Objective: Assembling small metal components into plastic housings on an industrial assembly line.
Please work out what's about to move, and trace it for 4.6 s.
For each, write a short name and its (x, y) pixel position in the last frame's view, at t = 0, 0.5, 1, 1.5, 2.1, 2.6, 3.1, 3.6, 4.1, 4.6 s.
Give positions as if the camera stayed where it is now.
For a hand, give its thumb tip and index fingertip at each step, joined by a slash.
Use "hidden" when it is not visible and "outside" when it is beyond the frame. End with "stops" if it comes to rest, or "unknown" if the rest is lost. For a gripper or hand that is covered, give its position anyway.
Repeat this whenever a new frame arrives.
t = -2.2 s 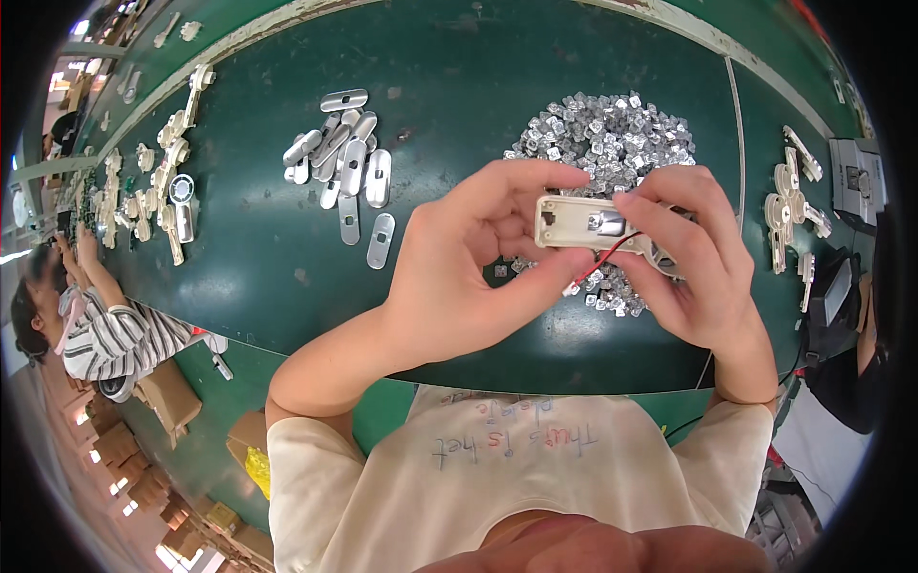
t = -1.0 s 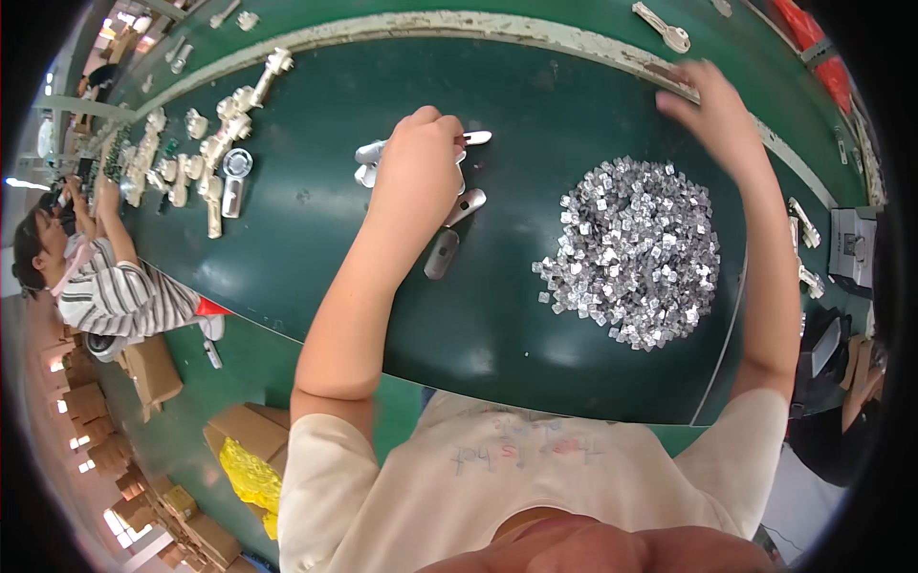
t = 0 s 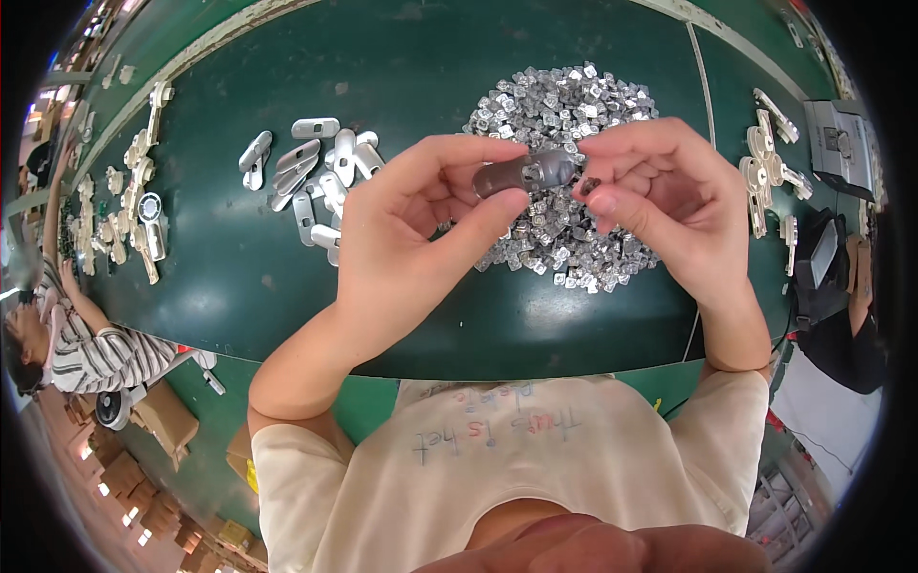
cream plastic housing: hidden hidden hidden hidden outside outside (634, 178) (584, 187) (466, 158) (411, 114)
oval silver cover plate: (525, 173) (532, 183) (553, 196) (544, 194) (453, 116) (449, 121) (523, 182) (595, 166) hidden hidden
small square silver button: (590, 186) (582, 183) (556, 196) hidden hidden hidden hidden hidden hidden hidden
left hand: (519, 208)/(514, 145) (524, 221)/(524, 158) (532, 224)/(540, 179) (535, 213)/(545, 174) (453, 141)/(447, 101) (443, 146)/(439, 97) (535, 218)/(525, 123) (555, 202)/(558, 113) (492, 140)/(474, 97) (464, 107)/(444, 103)
right hand: (599, 201)/(585, 149) (599, 205)/(593, 175) (574, 207)/(572, 158) (563, 204)/(575, 181) outside outside (681, 251)/(716, 164) (639, 206)/(647, 124) (552, 189)/(577, 130) (504, 152)/(533, 118)

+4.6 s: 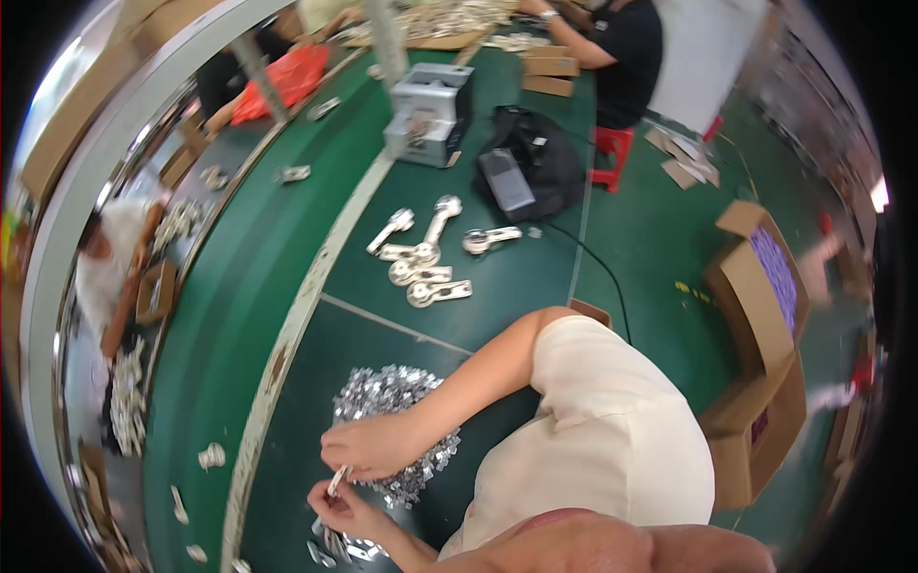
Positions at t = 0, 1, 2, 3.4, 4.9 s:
cream plastic housing: (340, 478) (186, 505) stops
left hand: (333, 482)/(329, 487) (365, 501)/(353, 495) (367, 530)/(354, 527) (331, 487)/(326, 476) (353, 486)/(339, 480)
right hand: (353, 484)/(341, 469) (779, 409)/(781, 445) (395, 448)/(370, 441) (354, 461)/(333, 460) (357, 475)/(335, 464)

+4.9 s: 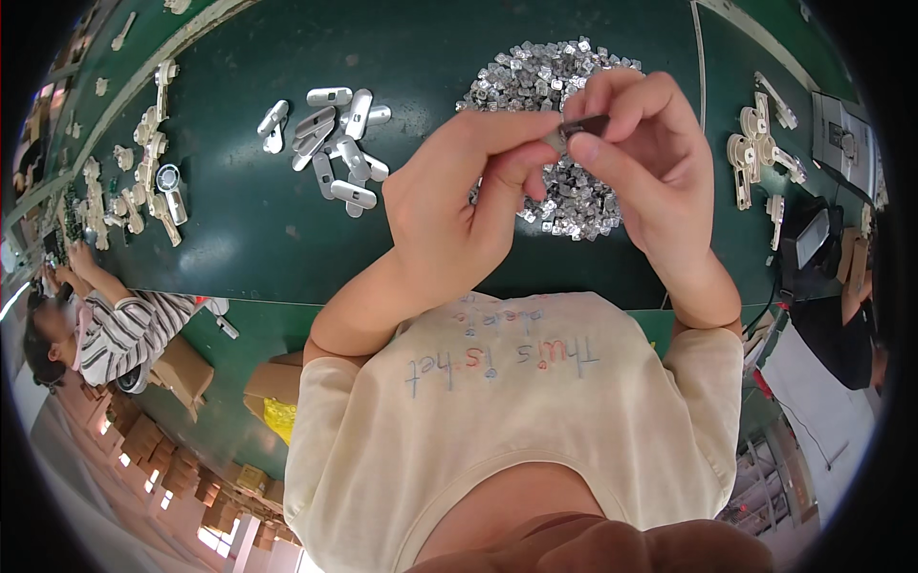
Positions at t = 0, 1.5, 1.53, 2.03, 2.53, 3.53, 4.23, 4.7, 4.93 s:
cream plastic housing: hidden outside outside outside (595, 161) (573, 153) outside hidden hidden
oval silver cover plate: (571, 133) (500, 64) (499, 65) (473, 64) (552, 157) hidden hidden hidden hidden
oval silver cover plate: hidden hidden hidden hidden hidden hidden hidden (441, 70) (519, 131)
left hand: (530, 146)/(539, 120) (493, 86)/(490, 54) (495, 85)/(491, 54) (477, 85)/(469, 46) (539, 191)/(552, 134) (523, 164)/(525, 134) (388, 97)/(362, 88) (430, 81)/(426, 42) (509, 160)/(513, 88)
right hand: (579, 160)/(589, 113) outside outside outside (600, 209)/(615, 163) (560, 189)/(575, 158) outside (573, 134)/(571, 124) (591, 117)/(583, 97)

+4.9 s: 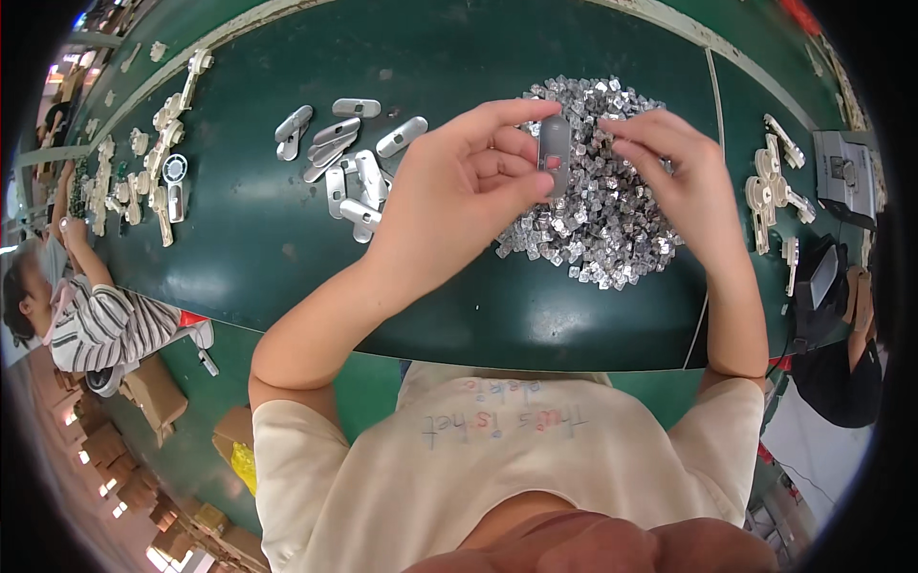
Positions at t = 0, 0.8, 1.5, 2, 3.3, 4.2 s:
cream plastic housing: hidden hidden hidden hidden outside (619, 169)
oval silver cover plate: (554, 155) (528, 155) (538, 176) (564, 188) (516, 138) (539, 164)
small square silver button: hidden hidden (606, 183) (568, 189) (520, 138) hidden
left hand: (542, 184)/(549, 110) (515, 160)/(515, 128) (522, 177)/(526, 150) (546, 203)/(547, 165) (508, 156)/(504, 121) (543, 193)/(548, 139)
right hand: (620, 154)/(612, 133) (616, 157)/(616, 145) (616, 198)/(597, 164) (582, 203)/(585, 161) outside (632, 190)/(620, 127)

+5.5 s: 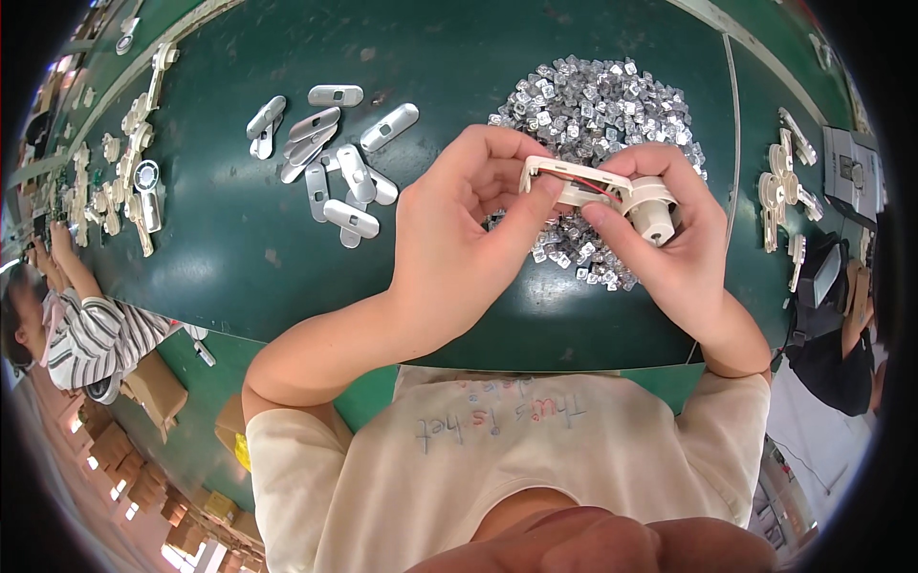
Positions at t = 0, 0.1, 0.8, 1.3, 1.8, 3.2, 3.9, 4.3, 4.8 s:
cream plastic housing: (600, 189) (599, 187) hidden hidden hidden outside hidden hidden hidden
cream plastic housing: (798, 136) (798, 136) (798, 136) (798, 136) (798, 136) (798, 136) (787, 110) (629, 198) (616, 199)
oval silver cover plate: hidden hidden hidden (492, 113) (520, 142) (534, 165) (567, 169) (550, 177) (595, 195)
small square silver button: hidden hidden hidden hidden (619, 141) (537, 167) hidden hidden hidden
left hand: (554, 189)/(546, 163) (551, 183)/(538, 160) (396, 126)/(380, 106) (488, 129)/(491, 90) (509, 143)/(510, 104) (527, 187)/(529, 143) (553, 198)/(560, 148) (560, 206)/(567, 151) (569, 224)/(576, 170)
right hand: (589, 219)/(607, 178) (590, 213)/(610, 176) outside (644, 146)/(648, 133) (633, 151)/(625, 120) (704, 130)/(722, 92) (819, 132)/(759, 71) (641, 231)/(651, 169) (629, 225)/(629, 172)

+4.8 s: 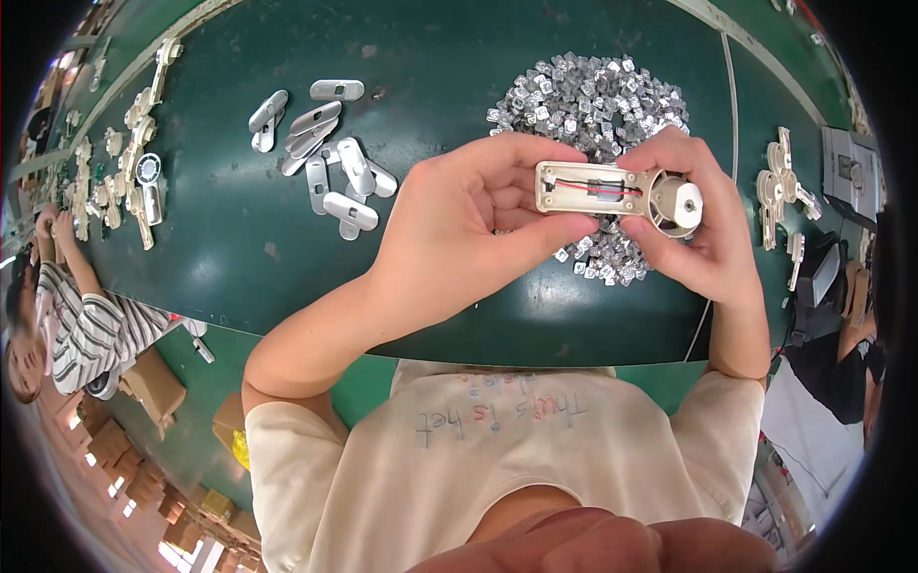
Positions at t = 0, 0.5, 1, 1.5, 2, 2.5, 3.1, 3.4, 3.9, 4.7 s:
cream plastic housing: (617, 193) (613, 196) outside outside stops
oval silver cover plate: hidden hidden hidden (462, 49) (535, 142) (563, 165) (573, 187) (564, 156) (527, 166) (497, 165)
left hand: (571, 218)/(578, 166) (553, 185)/(545, 161) (390, 81)/(350, 27) (459, 69)/(448, 62) (528, 166)/(538, 119) (544, 186)/(545, 153) (558, 206)/(566, 179) (552, 182)/(553, 152) (518, 179)/(517, 156) (497, 170)/(499, 143)
right hand: (630, 222)/(630, 168) (599, 218)/(622, 178) outside (652, 153)/(650, 123) (627, 143)/(617, 127) (612, 173)/(620, 156) (596, 196)/(601, 172) (786, 174)/(784, 166) (811, 333)/(814, 328) (761, 372)/(761, 367)

